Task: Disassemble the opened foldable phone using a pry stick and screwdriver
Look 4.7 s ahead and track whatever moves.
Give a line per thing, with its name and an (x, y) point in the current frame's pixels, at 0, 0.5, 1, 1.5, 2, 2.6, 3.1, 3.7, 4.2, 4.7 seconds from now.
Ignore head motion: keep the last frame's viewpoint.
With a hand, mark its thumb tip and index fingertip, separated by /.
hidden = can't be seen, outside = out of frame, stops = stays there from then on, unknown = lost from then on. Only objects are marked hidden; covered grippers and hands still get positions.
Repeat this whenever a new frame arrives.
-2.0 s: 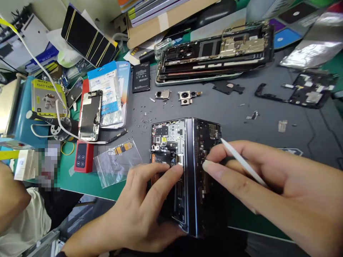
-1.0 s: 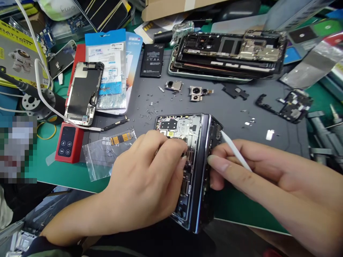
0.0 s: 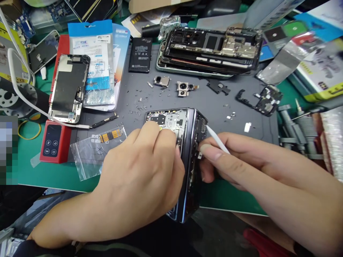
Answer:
opened foldable phone: (183, 161) (183, 161) (182, 162) (181, 162) (179, 162) (179, 162) (179, 163) (178, 157) (176, 154) (175, 156)
white plastic pry stick: (223, 146) (224, 152) (219, 151) (226, 154) (226, 155) (227, 153) (224, 153) (219, 151) stops
left hand: (170, 147)/(166, 157) (169, 146)/(164, 156) (170, 145)/(163, 156) (158, 166)/(175, 151) (162, 166)/(171, 147) (159, 171)/(168, 151) (160, 174)/(168, 151) (183, 201)/(174, 155) (195, 228)/(178, 164) (182, 207)/(173, 156)
right hand: (187, 138)/(203, 160) (191, 148)/(199, 171) (193, 150)/(199, 172) (193, 151)/(199, 167) (195, 151)/(203, 172) (197, 152)/(207, 178) (194, 150)/(206, 178) (182, 139)/(197, 157) (192, 155)/(202, 170) (191, 151)/(201, 178)

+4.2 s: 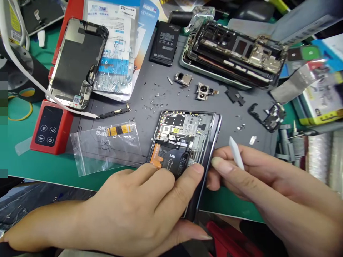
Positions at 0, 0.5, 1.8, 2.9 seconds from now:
opened foldable phone: (190, 157) (191, 160) (190, 164) (190, 166)
white plastic pry stick: (238, 158) (242, 159) (242, 161) (271, 194)
left hand: (213, 239)/(196, 169) (198, 215)/(189, 159) (210, 248)/(184, 160) (177, 218)/(181, 178)
right hand: (210, 160)/(211, 176) (215, 157)/(213, 184) (212, 156)/(211, 180) (244, 188)/(224, 186)

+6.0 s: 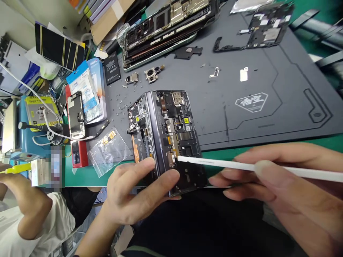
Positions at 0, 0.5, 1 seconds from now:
left hand: (164, 185)/(168, 174) (158, 185)/(167, 174) (157, 184)/(169, 174)

